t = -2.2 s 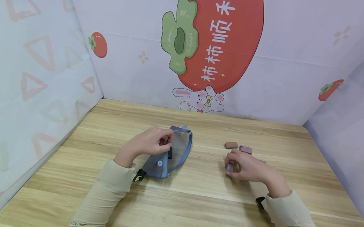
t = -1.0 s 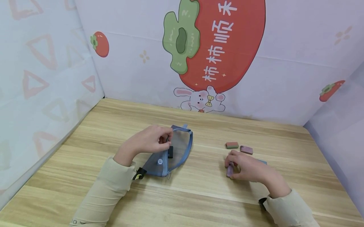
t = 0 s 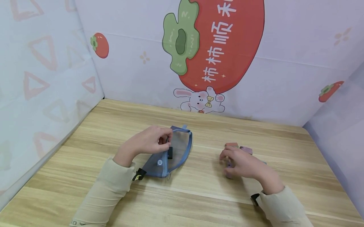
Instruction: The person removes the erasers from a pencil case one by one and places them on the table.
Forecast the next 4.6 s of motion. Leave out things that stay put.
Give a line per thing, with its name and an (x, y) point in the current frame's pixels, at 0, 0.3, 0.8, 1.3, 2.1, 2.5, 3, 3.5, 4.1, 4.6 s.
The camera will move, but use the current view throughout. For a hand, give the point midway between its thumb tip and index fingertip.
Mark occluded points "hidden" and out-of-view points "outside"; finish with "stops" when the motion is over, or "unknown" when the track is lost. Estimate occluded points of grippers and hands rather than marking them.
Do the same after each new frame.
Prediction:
right hand: (224, 168) (218, 164) (210, 159) (201, 155) (187, 154) (181, 154) (176, 153) (170, 153) stops

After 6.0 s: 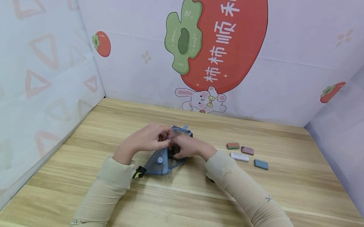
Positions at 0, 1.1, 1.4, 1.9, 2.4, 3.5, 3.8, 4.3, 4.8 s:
black eraser: (171, 153) (173, 152) (174, 152) (175, 153) (178, 153) (183, 152) (186, 152) (190, 155) (194, 155)
right hand: (171, 154) (173, 154) (174, 153) (176, 154) (178, 155) (184, 156) (187, 156) (190, 158) (195, 158)

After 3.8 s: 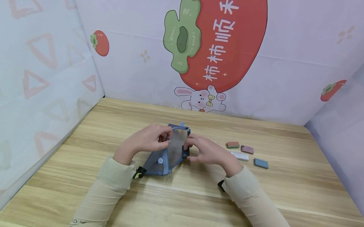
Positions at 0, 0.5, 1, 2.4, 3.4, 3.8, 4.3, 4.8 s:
black eraser: (185, 152) (190, 154) (194, 154) (211, 157) (227, 160) (233, 161) (239, 163) (243, 165)
right hand: (186, 156) (190, 158) (194, 158) (212, 161) (230, 165) (236, 166) (242, 168) (246, 170)

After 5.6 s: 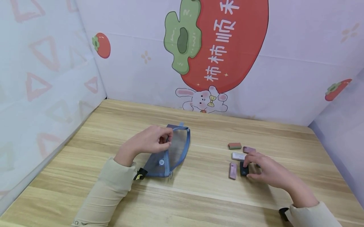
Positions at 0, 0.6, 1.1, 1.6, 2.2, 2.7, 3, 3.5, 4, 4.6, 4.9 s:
right hand: (247, 174) (247, 175) (249, 176) (248, 175) (248, 175) (244, 168) (237, 164) (217, 154) (203, 153) (186, 152) (179, 153)

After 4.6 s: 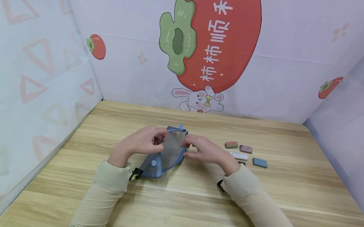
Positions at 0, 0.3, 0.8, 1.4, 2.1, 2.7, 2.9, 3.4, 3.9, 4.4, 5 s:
dark purple eraser: hidden hidden hidden hidden hidden (162, 160) (161, 160) (163, 160) (164, 159) (165, 159) (169, 157)
right hand: (183, 152) (176, 152) (168, 153) (162, 153) (162, 156) (162, 159) (162, 161) (164, 160) (167, 158) (167, 157) (172, 155)

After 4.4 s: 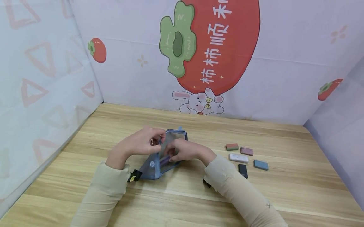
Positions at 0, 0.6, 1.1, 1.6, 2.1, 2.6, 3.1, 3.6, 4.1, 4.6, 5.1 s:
dark purple eraser: (165, 161) (169, 159) (172, 156) (177, 156) (182, 157) (190, 157) (198, 158) (206, 158) (215, 159) (226, 159) (241, 164)
left hand: (159, 146) (161, 147) (160, 147) (160, 147) (162, 148) (164, 149) (165, 150) (166, 151) (168, 151) (170, 154) (171, 155)
right hand: (167, 159) (172, 157) (176, 155) (181, 156) (186, 156) (194, 157) (203, 157) (210, 157) (220, 160) (231, 161) (246, 165)

